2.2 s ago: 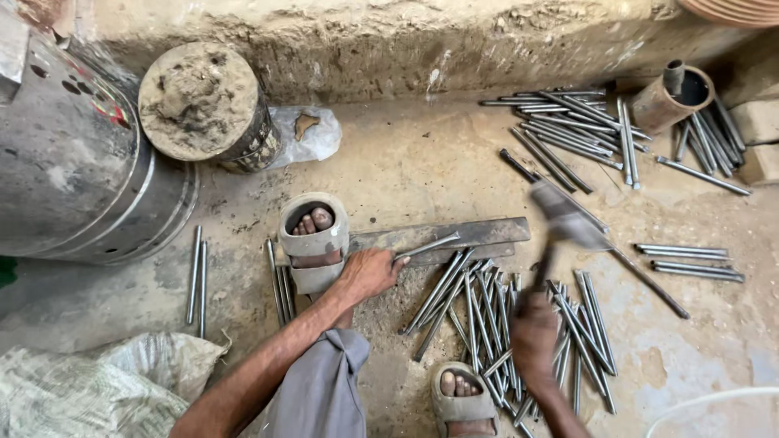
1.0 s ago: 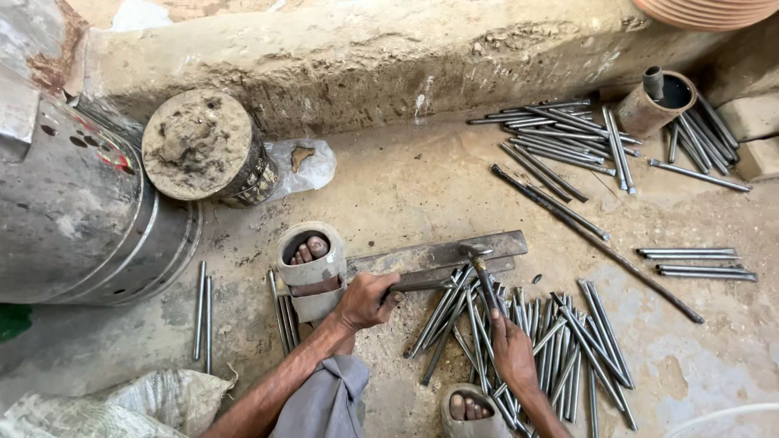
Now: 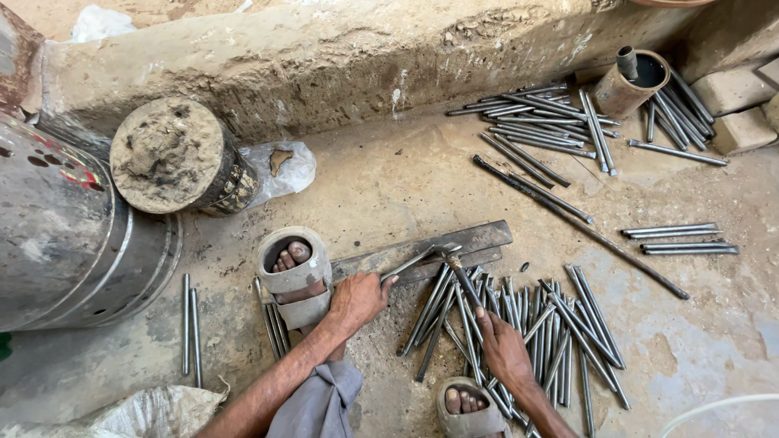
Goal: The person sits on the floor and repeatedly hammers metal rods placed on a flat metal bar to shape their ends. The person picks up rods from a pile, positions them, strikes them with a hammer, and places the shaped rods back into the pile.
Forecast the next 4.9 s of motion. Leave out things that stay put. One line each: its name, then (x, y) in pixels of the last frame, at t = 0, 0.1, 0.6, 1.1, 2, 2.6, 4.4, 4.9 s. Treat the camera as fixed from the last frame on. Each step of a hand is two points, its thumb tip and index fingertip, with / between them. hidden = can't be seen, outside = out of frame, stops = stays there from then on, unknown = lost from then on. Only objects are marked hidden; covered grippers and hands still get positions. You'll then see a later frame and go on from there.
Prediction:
hammer with dark handle: (464, 281) (465, 280) (539, 278) (507, 269) (497, 256) (487, 272) hidden (527, 294)
short steel rod: (400, 268) (401, 266) (408, 268) (408, 270) (408, 268) (412, 306) hidden hidden
left hand: (393, 282)/(371, 295) (393, 281)/(371, 296) (397, 286)/(377, 295) (397, 288)/(378, 296) (399, 286)/(379, 295) (404, 308)/(394, 300) (207, 344)/(178, 343) (205, 340)/(200, 355)
right hand: (485, 316)/(485, 322) (483, 312)/(483, 319) (525, 313)/(512, 326) (507, 305)/(499, 321) (509, 301)/(504, 323) (504, 306)/(500, 323) unknown

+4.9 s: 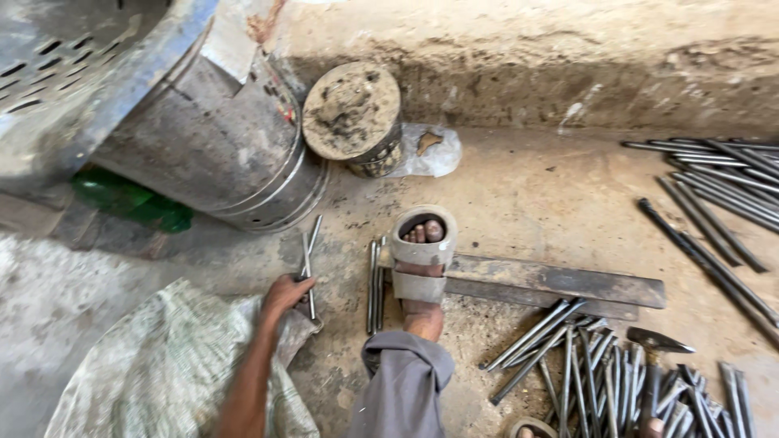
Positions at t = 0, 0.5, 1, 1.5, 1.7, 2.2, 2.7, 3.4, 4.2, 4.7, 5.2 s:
hammer with dark handle: (651, 377) (649, 375) (643, 379) (623, 375) (616, 373) (620, 375) (608, 341) (654, 329) (709, 299) (726, 307) (680, 295)
short steel rod: (309, 276) (418, 251) (531, 300) (534, 294) (530, 296) (537, 297) (543, 301) (528, 293) stops
left hand: (316, 279)/(307, 290) (438, 270)/(434, 257) (516, 310)/(545, 309) (521, 346)/(543, 310) (504, 329)/(536, 313) (501, 314)/(505, 279) (508, 306)/(507, 289) (504, 297)/(495, 299) (504, 300)/(496, 304) (509, 298)/(489, 308) (509, 300)/(498, 301)
right hand: (652, 399)/(624, 409) (654, 421)/(624, 431) (650, 433)/outside (634, 430)/(603, 436) (627, 428)/(597, 432) (628, 428)/(602, 430) (618, 390)/(597, 409) (638, 373)/(617, 378) (700, 378)/(669, 392) (717, 377)/(684, 397) (690, 357)/(664, 386)

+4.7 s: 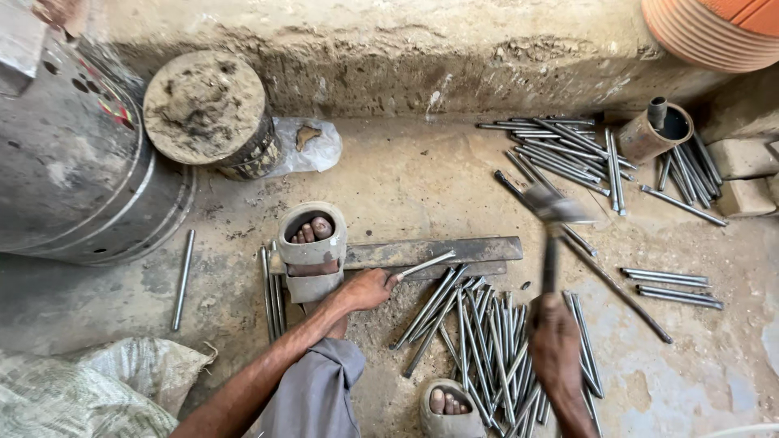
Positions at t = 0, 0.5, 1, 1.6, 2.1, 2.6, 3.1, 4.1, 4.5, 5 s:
hammer with dark handle: (551, 248) (521, 246) (501, 271) (506, 272) (498, 280) (494, 280) (488, 280) (477, 289) (550, 264) (532, 264)
left hand: (400, 277)/(385, 290) (401, 278)/(393, 281) (402, 277)/(402, 268) (397, 277)/(390, 277) (397, 282)/(390, 278) (400, 279)/(391, 274) (400, 277)/(389, 277) (398, 281)/(388, 283) stops
right hand: (553, 303)/(535, 324) (533, 293)/(521, 320) (511, 315)/(500, 339) (515, 316)/(504, 342) (507, 310)/(498, 339) (502, 313)/(496, 338) (498, 308)/(492, 336) (492, 324)/(482, 347) (551, 324)/(532, 340) (542, 316)/(530, 345)

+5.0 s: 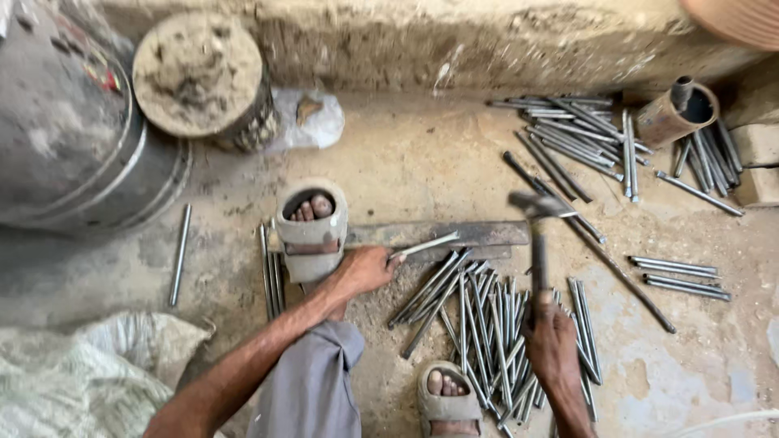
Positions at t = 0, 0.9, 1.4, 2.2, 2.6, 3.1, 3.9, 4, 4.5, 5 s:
hammer with dark handle: (538, 248) (483, 264) (472, 267) (475, 268) (477, 261) (485, 264) (489, 267) (481, 273) (470, 268) (471, 274)
short steel rod: (420, 247) (427, 243) (407, 256) (416, 249) (417, 249) (412, 250) (413, 248) (413, 248) (407, 249) (414, 259)
left hand: (401, 259)/(387, 266) (404, 258)/(405, 252) (394, 266)/(381, 272) (399, 262)/(376, 266) (402, 260)/(377, 271) (400, 261)/(379, 268) (399, 261)/(375, 271) (402, 261)/(378, 269) (403, 259)/(376, 268) (399, 268)/(389, 274)
right hand: (546, 302)/(532, 330) (495, 295)/(491, 323) (484, 301)/(478, 306) (487, 307)/(476, 321) (490, 299)/(483, 314) (499, 295)/(492, 303) (502, 318)/(489, 329) (494, 312)/(485, 314) (485, 301)/(479, 312) (483, 310)/(476, 315)

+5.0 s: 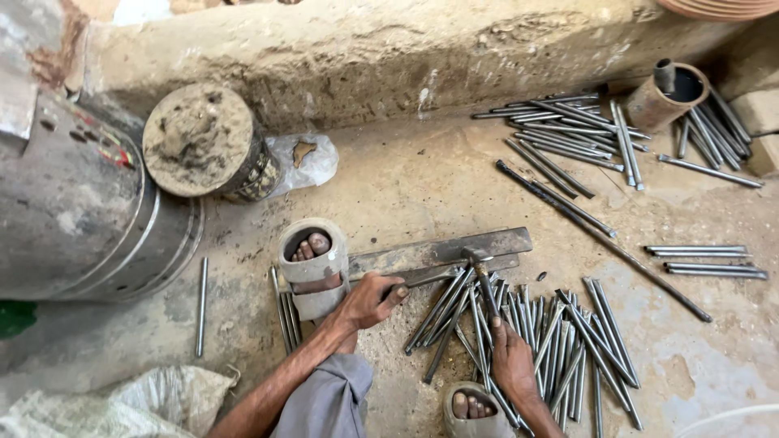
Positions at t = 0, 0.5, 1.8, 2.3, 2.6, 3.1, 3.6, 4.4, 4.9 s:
hammer with dark handle: (484, 287) (481, 289) hidden hidden hidden (533, 299) (526, 310) (517, 312) (520, 313)
short steel rod: (202, 307) (202, 307) (202, 307) (200, 297) (207, 295) (336, 259) (409, 275) (434, 273) (414, 254)
left hand: (405, 292)/(398, 299) (400, 294)/(395, 297) (222, 267)/(228, 263) (213, 305)/(193, 304) (223, 296)/(209, 308) (357, 267)/(354, 254) (415, 239)/(404, 269) (394, 253)/(421, 282) (412, 284)/(422, 267)

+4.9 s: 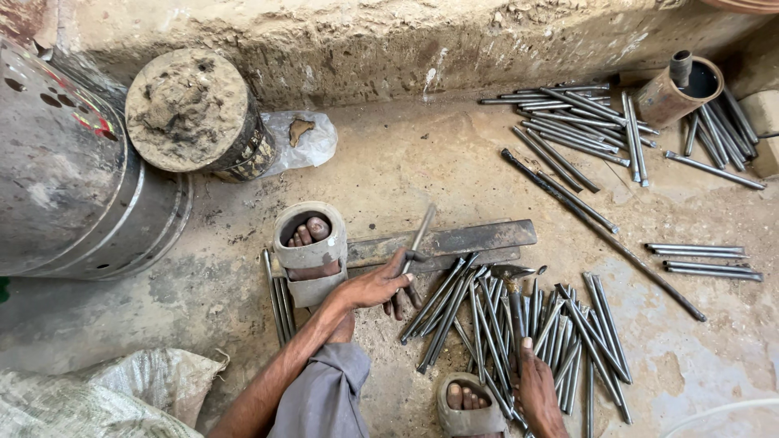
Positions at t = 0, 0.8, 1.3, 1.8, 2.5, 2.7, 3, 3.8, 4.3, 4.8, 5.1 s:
hammer with dark handle: (516, 307) (508, 305) (509, 304) (513, 303) (523, 284) (508, 276) (508, 272) (513, 264) (529, 250) (523, 255) (520, 266)
short steel rod: (415, 245) (427, 254) (433, 274) (425, 274) (437, 262) stops
left hand: (411, 275)/(421, 257) (404, 276)/(401, 274) (409, 277)/(400, 284) (408, 280)/(399, 288) (411, 272)/(405, 267) (407, 268)/(409, 258) (406, 270)/(404, 266) (414, 263)/(413, 255) (415, 266)/(414, 255) (405, 267)/(408, 262) (411, 277)/(404, 256)
right hand: (530, 349)/(514, 373) (518, 341)/(506, 362) (519, 340)/(502, 351) (521, 335)/(510, 361) (534, 326)/(529, 352) (523, 312)/(517, 336) (521, 312)/(516, 335) (529, 300)/(521, 325) (544, 292)/(535, 326) (532, 299)/(527, 322) (530, 297)/(522, 327)

